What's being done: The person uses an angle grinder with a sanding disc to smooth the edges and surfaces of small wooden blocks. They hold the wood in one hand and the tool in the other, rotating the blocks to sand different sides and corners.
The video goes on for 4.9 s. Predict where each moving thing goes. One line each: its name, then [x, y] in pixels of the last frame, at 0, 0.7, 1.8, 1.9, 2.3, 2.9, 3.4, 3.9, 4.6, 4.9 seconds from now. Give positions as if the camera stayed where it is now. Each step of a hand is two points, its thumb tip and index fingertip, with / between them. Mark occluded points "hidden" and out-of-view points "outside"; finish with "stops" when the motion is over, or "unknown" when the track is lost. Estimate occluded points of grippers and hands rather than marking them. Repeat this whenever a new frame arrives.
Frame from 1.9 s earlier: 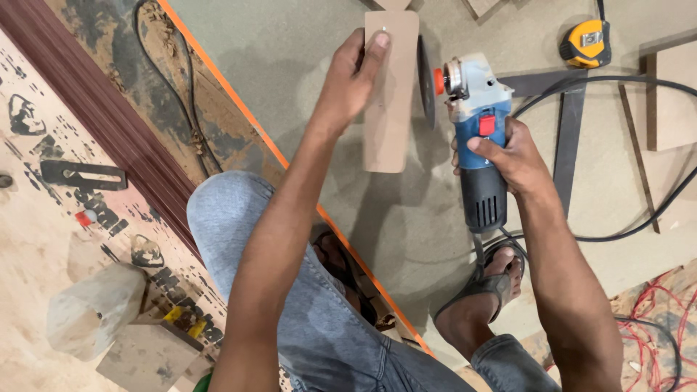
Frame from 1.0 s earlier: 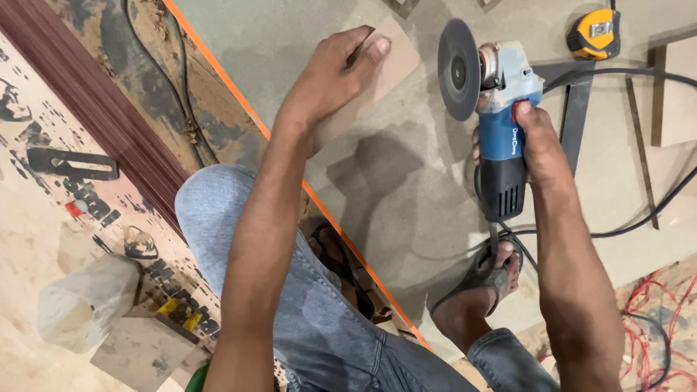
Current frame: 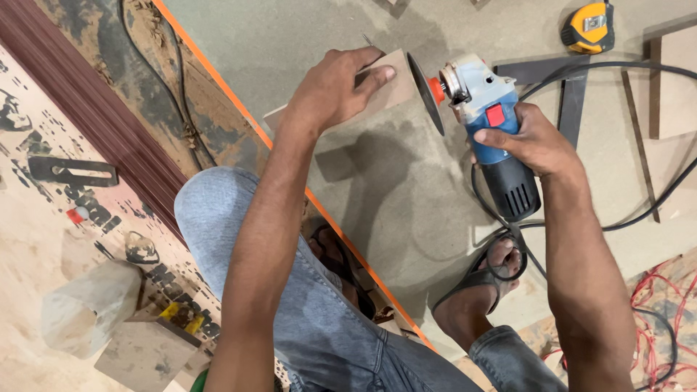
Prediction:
blue angle grinder: [490, 131] [490, 129] [490, 123] [502, 115] [539, 80] [507, 73] [520, 75] [497, 103] [549, 75] [523, 77]
wooden block with rounded corners: [348, 96] [362, 98] [391, 35] [389, 36] [386, 51] [378, 53] stops
left hand: [393, 73]/[379, 75] [384, 53]/[376, 57] [387, 44]/[377, 8] [382, 46]/[374, 10] [380, 63]/[374, 27] [383, 68]/[377, 33] [380, 66]/[374, 30] stops
right hand: [478, 140]/[473, 122] [476, 132]/[475, 120] [488, 112]/[475, 107] [506, 106]/[490, 97] [510, 114]/[546, 67] [487, 115]/[555, 60] [497, 117]/[561, 69] [479, 122]/[498, 90] [512, 112]/[570, 58] [491, 115]/[562, 60]

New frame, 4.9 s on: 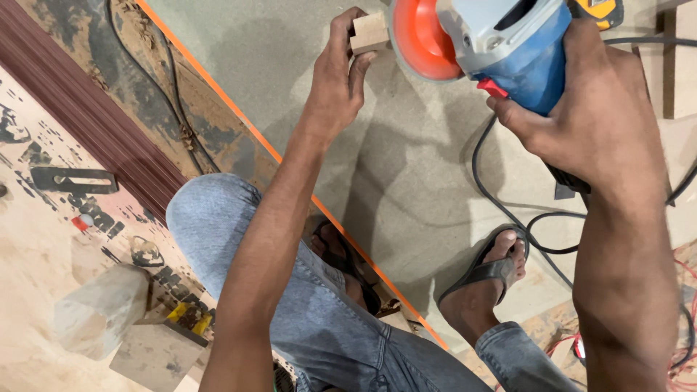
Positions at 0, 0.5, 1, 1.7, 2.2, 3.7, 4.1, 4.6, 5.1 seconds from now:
blue angle grinder: [523, 57] [503, 88] [495, 90] [505, 81] [490, 75] [461, 57] stops
wooden block with rounded corners: [371, 34] [375, 32] [382, 35] [393, 53] [389, 54] [409, 98] [410, 91] [388, 53] [390, 48]
left hand: [375, 53]/[363, 15] [372, 50]/[363, 11] [374, 52]/[365, 10] [385, 52]/[383, 18] [381, 56]/[380, 18] [398, 70]/[435, 48] [394, 57]/[421, 39] [365, 25]/[378, 20] [370, 21]/[370, 15]
right hand: [491, 99]/[565, 36] [481, 108]/[498, 74] [479, 104]/[477, 81] [498, 83]/[489, 71] [469, 93]/[495, 71] [419, 82]/[427, 22] [414, 68]/[426, 29] [438, 72]/[435, 50] [412, 84]/[415, 56]

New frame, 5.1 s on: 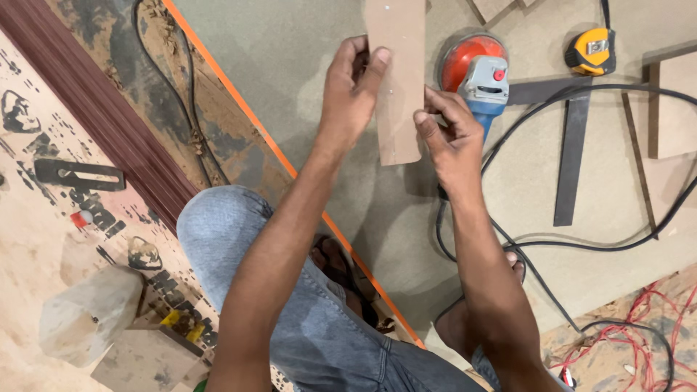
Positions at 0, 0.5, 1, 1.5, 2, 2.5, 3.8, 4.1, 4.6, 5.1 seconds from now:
blue angle grinder: [482, 112] [482, 112] [482, 112] [482, 112] [471, 118] [430, 150] [486, 149] [430, 206] [523, 130] [487, 157]
wooden block with rounded corners: [399, 78] [344, 59] [392, 92] [365, 80] [366, 92] [371, 93] [373, 102] [377, 94] [376, 100] [371, 115]
left hand: [382, 52]/[382, 46] [314, 36]/[340, 32] [378, 63]/[391, 51] [347, 38]/[375, 43] [365, 61]/[384, 38] [375, 64]/[397, 49] [376, 65]/[402, 52] [379, 70]/[399, 52] [384, 66]/[405, 47] [386, 75]/[405, 55]
right hand: [417, 114]/[422, 88] [391, 141]/[390, 109] [396, 75]/[410, 20] [455, 118]/[533, 88] [501, 112]/[523, 87] [506, 119]/[503, 102] [494, 162]/[530, 109] [451, 221]/[460, 157] [508, 152]/[547, 102] [481, 181]/[504, 119]

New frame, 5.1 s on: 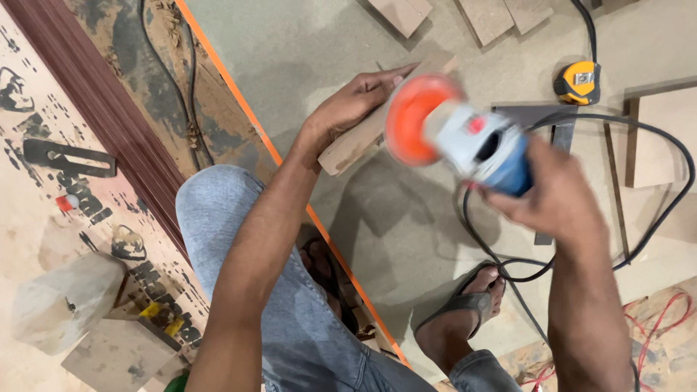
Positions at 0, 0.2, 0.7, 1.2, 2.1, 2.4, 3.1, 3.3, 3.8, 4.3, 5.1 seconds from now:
blue angle grinder: [501, 163] [564, 121] [485, 114] [480, 123] [476, 134] stops
wooden block with rounded corners: [381, 120] [389, 107] [386, 69] [397, 66] [391, 70] [398, 78] [451, 71] [459, 71] [450, 81] [424, 107] [409, 80]
left hand: [400, 83]/[419, 66] [398, 77]/[416, 59] [390, 56]/[387, 44] [391, 64]/[386, 41] [422, 72]/[379, 29] [427, 82]/[386, 38] [441, 96]/[436, 56] [447, 104]/[440, 59] [437, 96]/[453, 49] [398, 80]/[422, 35] [348, 43]/[349, 36]
right hand: [483, 191]/[509, 134] [531, 141]/[569, 105] [487, 114]/[477, 102] [506, 121]/[458, 119] [458, 150]/[476, 167] [439, 121]/[456, 86] [433, 124]/[440, 78] [435, 125]/[448, 77] [424, 135]/[452, 75] [420, 134]/[430, 117] [497, 110]/[478, 82]

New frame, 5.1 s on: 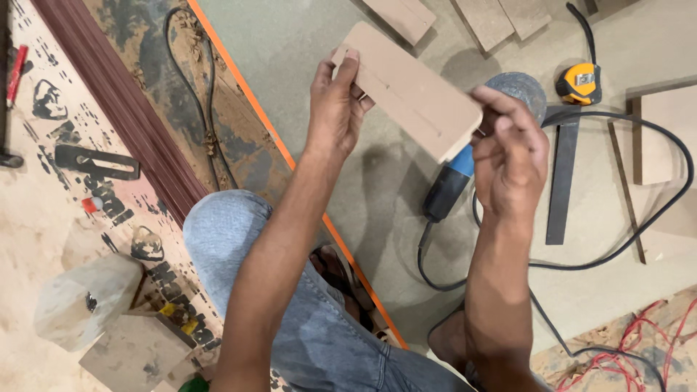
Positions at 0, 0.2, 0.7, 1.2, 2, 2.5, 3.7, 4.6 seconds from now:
wooden block with rounded corners: [412, 91] [424, 79] [469, 85] [459, 90] [451, 91] [362, 93] [341, 99] [341, 99]
wooden block with square corners: [401, 14] [401, 14] [401, 14] [401, 14] [401, 14] [401, 14] [489, 61] [445, 67]
left hand: [351, 56]/[352, 48] [357, 66]/[362, 61] [426, 108]/[395, 74] [430, 100]/[431, 82] [428, 98]/[426, 83] [349, 83]/[350, 72] [461, 88]/[470, 43] [437, 62]/[428, 30]
right hand: [500, 120]/[480, 91] [455, 135]/[478, 89] [476, 95]/[515, 67] [450, 98]/[493, 47] [456, 89]/[482, 68] [421, 56]/[440, 40] [500, 78]/[524, 72] [455, 99]/[457, 82]

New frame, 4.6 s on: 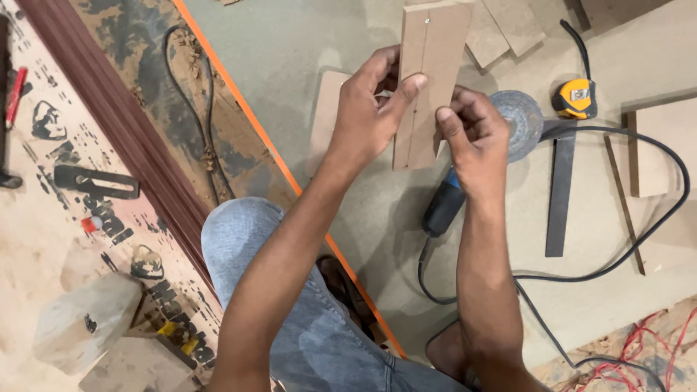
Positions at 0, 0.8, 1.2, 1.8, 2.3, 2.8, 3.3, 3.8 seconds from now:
wooden block with rounded corners: [328, 118] [328, 118] [335, 122] [380, 80] [400, 76] [398, 81] stops
wooden block with square corners: [429, 83] [444, 87] [446, 88] [436, 96] [444, 82] stops
left hand: [422, 78]/[413, 50] [396, 112]/[401, 81] [326, 87]/[322, 77] [368, 91]/[368, 80] [384, 91]/[386, 78] stops
right hand: [442, 112]/[443, 96] [434, 115]/[442, 107] [442, 112]/[447, 111] [441, 112]/[441, 110] [450, 102]/[449, 97] stops

